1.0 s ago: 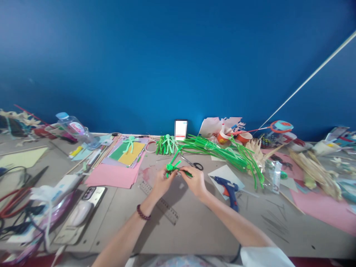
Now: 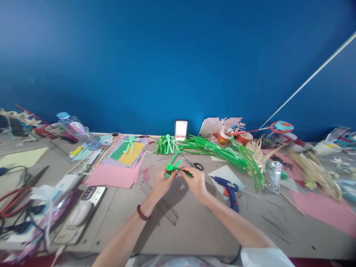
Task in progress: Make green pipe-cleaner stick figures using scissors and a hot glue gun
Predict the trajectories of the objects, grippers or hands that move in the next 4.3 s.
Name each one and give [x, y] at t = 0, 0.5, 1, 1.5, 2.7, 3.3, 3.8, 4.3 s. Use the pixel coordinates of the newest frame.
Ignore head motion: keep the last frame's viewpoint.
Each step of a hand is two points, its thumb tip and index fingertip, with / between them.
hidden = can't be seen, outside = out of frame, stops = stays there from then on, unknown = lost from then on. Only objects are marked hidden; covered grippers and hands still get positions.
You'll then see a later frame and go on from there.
right hand: [182, 171]/[179, 172] [182, 172]/[179, 172] [181, 169]/[181, 167] [178, 171]/[177, 173] [177, 172]/[176, 178] [175, 174]/[176, 181] [176, 173]/[177, 180] [174, 176]/[176, 184]

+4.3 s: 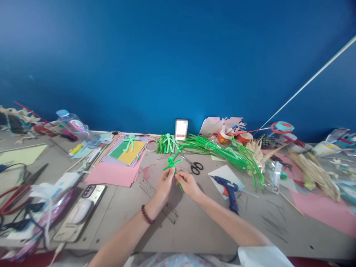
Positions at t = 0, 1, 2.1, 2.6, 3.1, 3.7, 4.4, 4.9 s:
green pipe-cleaner stick figure: [174, 168] [174, 165] [175, 164] [173, 165] [171, 164] [159, 156] [168, 160] [183, 158]
single green pipe cleaner: hidden hidden hidden hidden hidden [169, 166] [190, 160] [200, 164]
right hand: [175, 175]/[176, 183] [175, 174]/[175, 181] [177, 172]/[175, 177] [182, 168]/[177, 170] [180, 170]/[178, 168] [174, 166]/[170, 166] [178, 163]/[177, 162] [190, 161]/[188, 162]

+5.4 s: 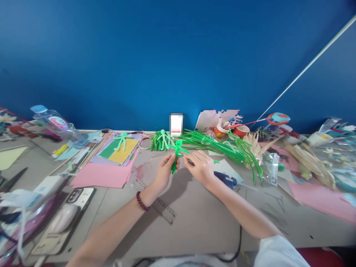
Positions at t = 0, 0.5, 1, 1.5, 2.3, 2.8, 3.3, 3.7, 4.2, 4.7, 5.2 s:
green pipe-cleaner stick figure: [177, 153] [176, 153] [184, 158] [185, 159] [183, 155] [180, 152] [178, 153] [177, 153] [178, 153] [180, 154] [182, 158]
single green pipe cleaner: [196, 159] [195, 161] [199, 159] [198, 158] [195, 157] [192, 157] [191, 160] [193, 158] [196, 158] [200, 167] [196, 176]
left hand: [177, 155]/[178, 161] [176, 155]/[176, 163] [181, 159]/[184, 167] [181, 160]/[181, 170] [180, 160]/[180, 156] [181, 158]/[179, 153] [179, 155]/[178, 156] [179, 155]/[178, 154] [181, 156]/[182, 158] [182, 158]/[181, 158] [181, 163]/[182, 167]
right hand: [186, 157]/[185, 161] [185, 157]/[183, 160] [187, 155]/[187, 158] [186, 161]/[186, 162] [184, 157]/[182, 157] [183, 155]/[181, 156] [183, 156]/[179, 157] [184, 154]/[182, 158] [184, 154]/[183, 156] [183, 156]/[183, 158] [185, 160]/[185, 163]

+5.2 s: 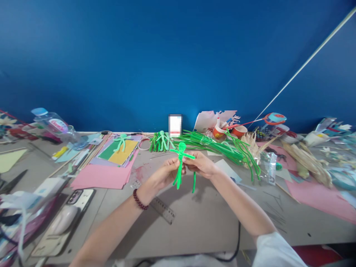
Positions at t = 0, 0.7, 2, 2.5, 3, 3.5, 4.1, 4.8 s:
left hand: [180, 163]/[181, 167] [180, 157]/[179, 164] [181, 157]/[182, 166] [181, 158]/[181, 165] [181, 161]/[180, 169] [181, 156]/[181, 164] [178, 156]/[178, 155] [178, 157]/[180, 155]
right hand: [183, 160]/[183, 163] [180, 154]/[179, 156] [182, 154]/[180, 162] [181, 153]/[180, 159] [182, 157]/[180, 161] [181, 153]/[181, 158] [179, 155]/[181, 160] [178, 158]/[180, 164]

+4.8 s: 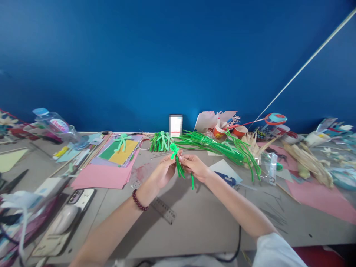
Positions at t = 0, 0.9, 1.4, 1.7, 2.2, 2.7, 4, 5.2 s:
single green pipe cleaner: [192, 176] [194, 173] [189, 161] [189, 168] [191, 161] [195, 159] [195, 159] [190, 165]
left hand: [179, 157]/[181, 155] [176, 155]/[177, 157] [181, 158]/[178, 155] [177, 155]/[178, 156] [173, 151]/[174, 154] [180, 162]/[179, 160] [181, 157]/[176, 159] [179, 158]/[175, 156]

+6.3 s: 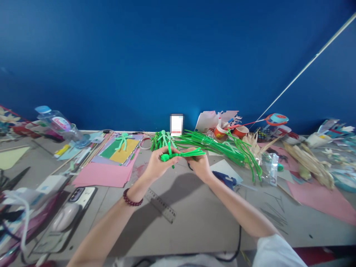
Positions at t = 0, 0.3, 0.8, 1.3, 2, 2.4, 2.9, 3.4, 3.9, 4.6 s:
single green pipe cleaner: [192, 160] [192, 157] [198, 162] [200, 157] [200, 156] [198, 157] [197, 157] [196, 158] [197, 158] [197, 160]
left hand: [180, 159]/[177, 154] [182, 163]/[180, 161] [183, 160]/[182, 162] [177, 152]/[176, 153] [180, 155]/[179, 159] [179, 153]/[179, 158] [178, 152]/[178, 155] [176, 153]/[176, 154] [179, 153]/[177, 155] [183, 162]/[182, 162]
right hand: [185, 155]/[182, 157] [189, 154]/[188, 156] [189, 160]/[189, 162] [188, 158]/[187, 162] [187, 159]/[188, 163] [186, 160]/[188, 166] [185, 161]/[187, 167] [186, 160]/[188, 168] [187, 160]/[187, 166] [189, 155]/[187, 157]

